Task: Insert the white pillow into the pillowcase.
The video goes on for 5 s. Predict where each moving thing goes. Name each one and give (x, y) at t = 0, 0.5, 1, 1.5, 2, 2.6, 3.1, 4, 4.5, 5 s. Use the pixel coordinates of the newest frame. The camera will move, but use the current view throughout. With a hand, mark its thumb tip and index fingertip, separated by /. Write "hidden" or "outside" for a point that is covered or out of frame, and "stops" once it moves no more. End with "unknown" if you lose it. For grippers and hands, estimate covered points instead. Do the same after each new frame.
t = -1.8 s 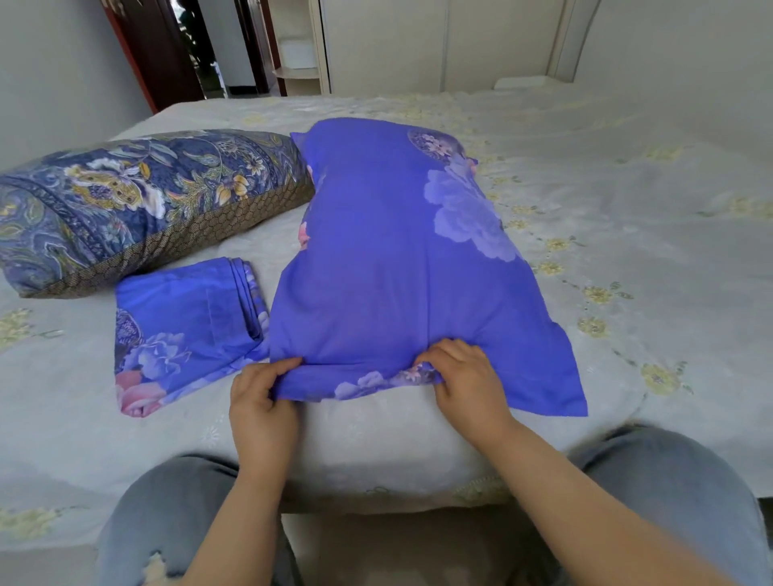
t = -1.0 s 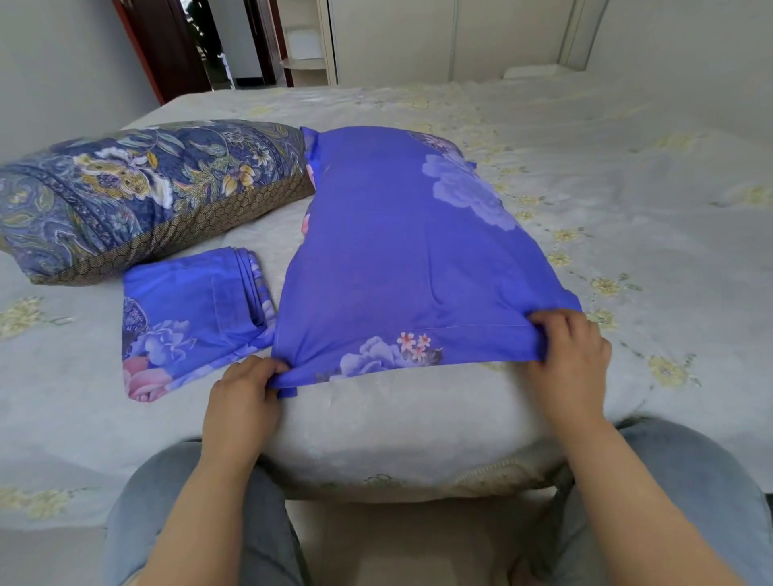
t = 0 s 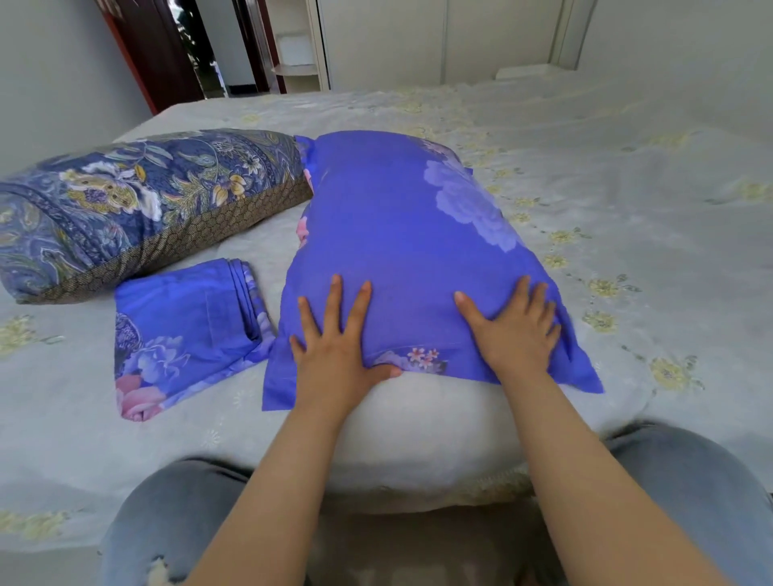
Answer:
purple floral pillowcase: (408, 260) (414, 235) (432, 181) (424, 179) (439, 182) (443, 202) (451, 191) (448, 205) (451, 213) (458, 217)
white pillow: hidden hidden (513, 280) (457, 322) (463, 330) (457, 337) (462, 328) (457, 346) (460, 347) (475, 359)
left hand: (403, 368)/(365, 288) (373, 306)/(352, 285) (491, 459)/(514, 460) (383, 335)/(378, 329) (411, 232)/(399, 217) (334, 267)/(328, 245) (372, 240)/(375, 233) (381, 257)/(373, 262) (332, 278)/(323, 254) (377, 272)/(389, 255)
right hand: (461, 295)/(529, 278) (454, 244)/(447, 221) (370, 364)/(377, 343) (406, 266)/(414, 230) (453, 229)/(472, 205) (570, 248)/(574, 237) (554, 237)/(543, 222) (533, 250)/(529, 237) (603, 272)/(596, 258) (627, 290)/(615, 295)

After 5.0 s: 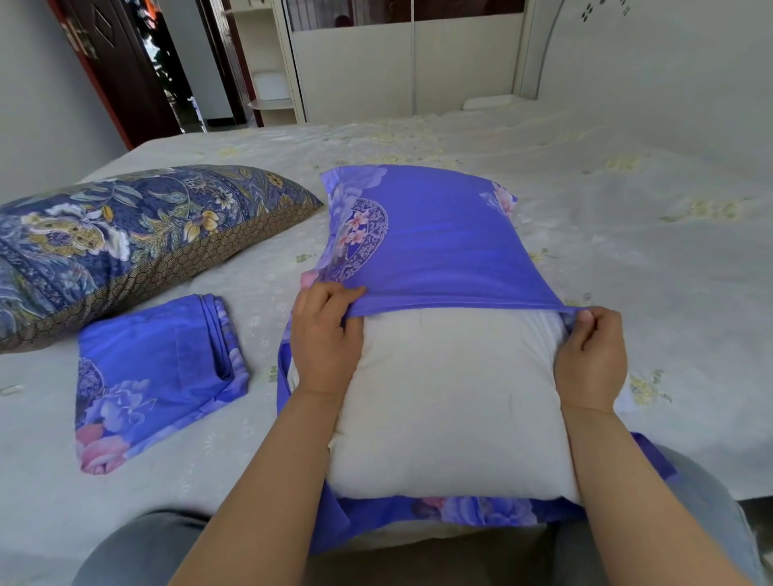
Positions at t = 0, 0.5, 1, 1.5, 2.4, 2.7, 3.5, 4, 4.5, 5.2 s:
purple floral pillowcase: (425, 248) (425, 244) (373, 228) (349, 246) (356, 429) (370, 425) (385, 406) (325, 367) (367, 401) (356, 387)
white pillow: (449, 387) (443, 380) (427, 339) (425, 330) (413, 320) (417, 323) (420, 298) (411, 273) (441, 303) (460, 298)
left hand: (348, 305)/(359, 288) (357, 307)/(328, 298) (324, 295)/(292, 283) (298, 386)/(286, 339) (278, 394)/(287, 386) (332, 359)/(316, 331) (332, 338)/(317, 320) (445, 370)/(426, 347) (328, 355)/(314, 335) (339, 338)/(332, 335)
right hand: (590, 311)/(580, 316) (505, 299)/(520, 305) (486, 250)/(504, 264) (292, 434)/(298, 357) (364, 300)/(376, 306) (372, 294)/(386, 296) (399, 247)/(399, 255) (350, 219)/(360, 229) (376, 289)/(373, 280) (374, 348)/(348, 311)

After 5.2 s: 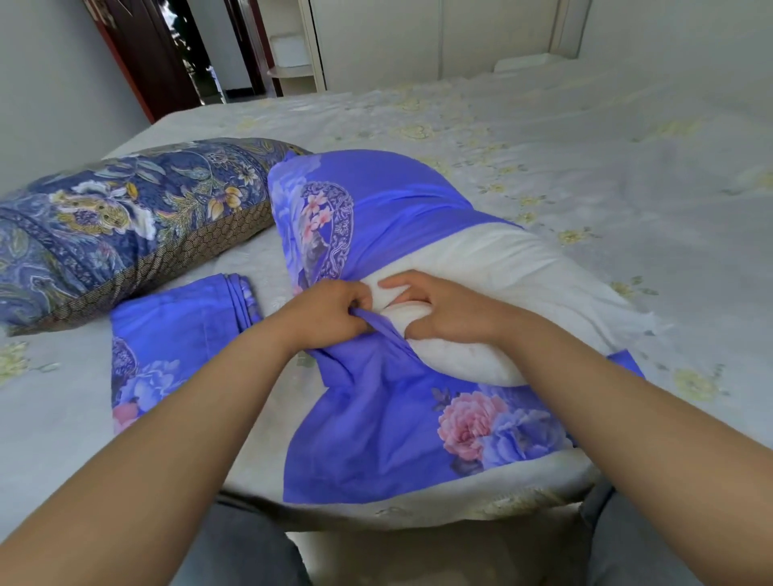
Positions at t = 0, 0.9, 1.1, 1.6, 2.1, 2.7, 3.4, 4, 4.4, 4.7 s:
purple floral pillowcase: (386, 375) (452, 387) (433, 381) (428, 375) (434, 331) (432, 328) (427, 313) (423, 284) (387, 277) (399, 285)
white pillow: (501, 284) (459, 262) (434, 250) (443, 248) (422, 269) (454, 257) hidden hidden hidden hidden
left hand: (369, 324)/(361, 320) (463, 258)/(446, 211) (406, 222)/(398, 221) (422, 242)/(406, 227) (447, 283)/(447, 264) (399, 319)/(353, 318) (366, 259)/(342, 258) (302, 215)/(286, 236) (519, 335)/(496, 287) (516, 327)/(491, 286)
right hand: (405, 335)/(378, 296) (566, 255)/(552, 250) (477, 317)/(468, 285) (506, 311)/(492, 299) (484, 264)/(445, 230) (478, 297)/(504, 311) (478, 269)/(504, 244) (500, 195)/(507, 179) (580, 295)/(570, 297) (543, 360)/(556, 369)

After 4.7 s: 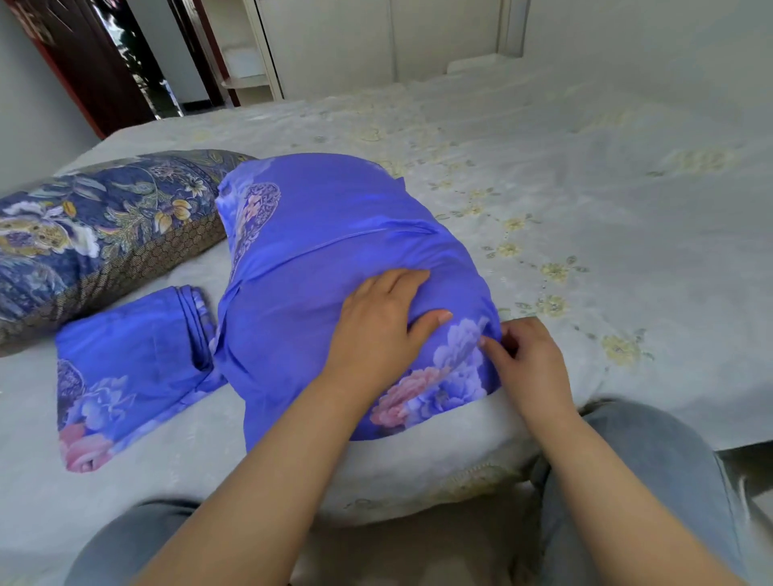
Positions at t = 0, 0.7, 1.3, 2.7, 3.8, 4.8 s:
purple floral pillowcase: (332, 278) (343, 277) (349, 280) (314, 280) (321, 278) (330, 291)
left hand: (444, 308)/(423, 273) (405, 287)/(404, 302) (423, 328)/(421, 334) (384, 269)/(388, 297) (424, 246)/(410, 252) (283, 380)/(275, 389)
right hand: (481, 339)/(494, 346) (496, 330)/(493, 327) (469, 350)/(478, 363) (431, 323)/(411, 303) (476, 329)/(475, 341) (309, 405)/(314, 370)

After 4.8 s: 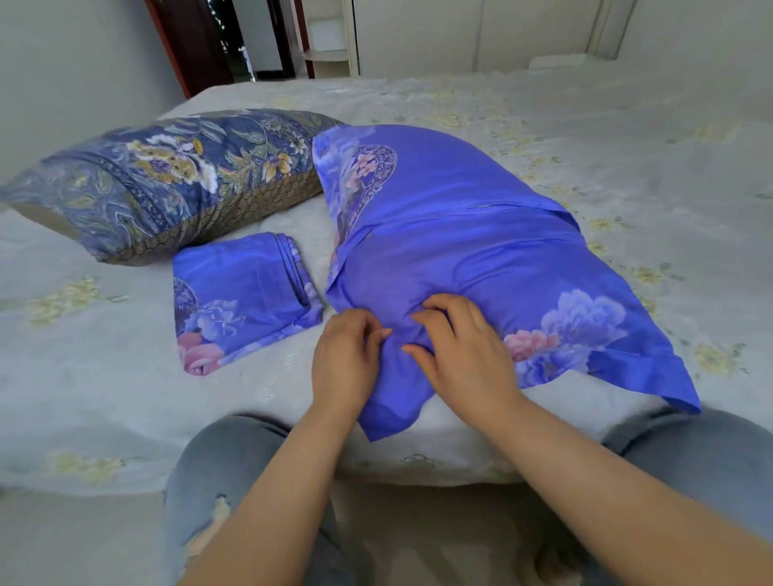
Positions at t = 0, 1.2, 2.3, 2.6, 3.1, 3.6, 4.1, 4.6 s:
purple floral pillowcase: (453, 248) (458, 222) (430, 266) (426, 277) (425, 277) (416, 276) (460, 273) (468, 256)
white pillow: hidden (453, 240) (441, 236) (437, 235) (424, 250) hidden hidden hidden
left hand: (383, 326)/(374, 333) (429, 264)/(409, 269) (429, 390)/(411, 376) (433, 424)/(401, 388) (407, 409)/(411, 406) (370, 371)/(332, 333) (411, 301)/(406, 310) (434, 307)/(382, 321)
right hand: (409, 350)/(419, 320) (454, 256)/(460, 262) (451, 219)/(447, 209) (415, 245)/(428, 222) (431, 279)/(452, 257) (431, 286)/(448, 260) (431, 356)/(446, 321) (434, 295)/(454, 294)

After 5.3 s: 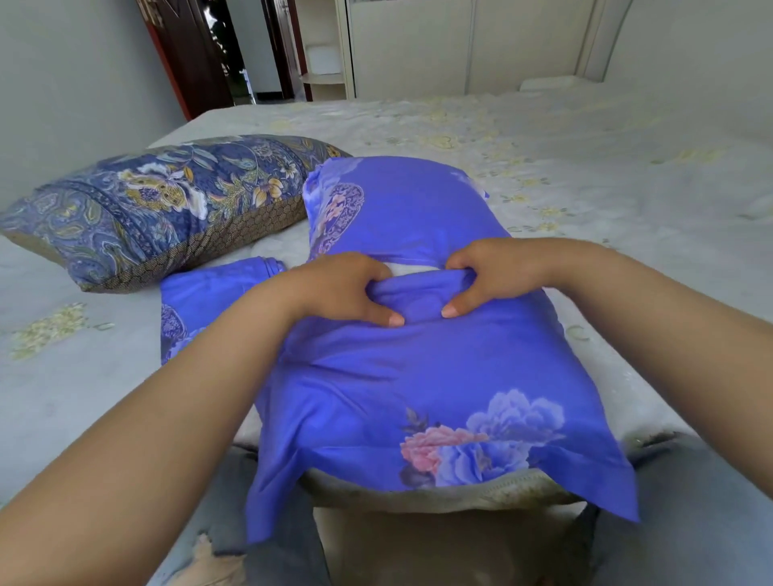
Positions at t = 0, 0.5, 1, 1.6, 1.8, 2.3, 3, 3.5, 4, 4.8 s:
purple floral pillowcase: (429, 314) (424, 283) (417, 293) (422, 288) (419, 288) (425, 298) (443, 303) (443, 310) (414, 308) (433, 306)
white pillow: (413, 268) (397, 239) hidden hidden hidden hidden hidden hidden hidden hidden
left hand: (401, 317)/(386, 298) (386, 253)/(360, 261) (343, 259)/(341, 258) (392, 263)/(403, 225) (380, 244)/(373, 203) (336, 258)/(344, 253) (367, 240)/(362, 243) (331, 282)/(336, 266) (367, 257)/(375, 242) (415, 194)/(413, 215)
right hand: (440, 314)/(450, 296) (465, 228)/(483, 218) (469, 274)/(466, 272) (467, 238)/(459, 230) (476, 228)/(464, 225) (521, 244)/(515, 224) (574, 238)/(571, 240) (570, 259)/(549, 245) (440, 308)/(436, 308) (480, 230)/(476, 231)

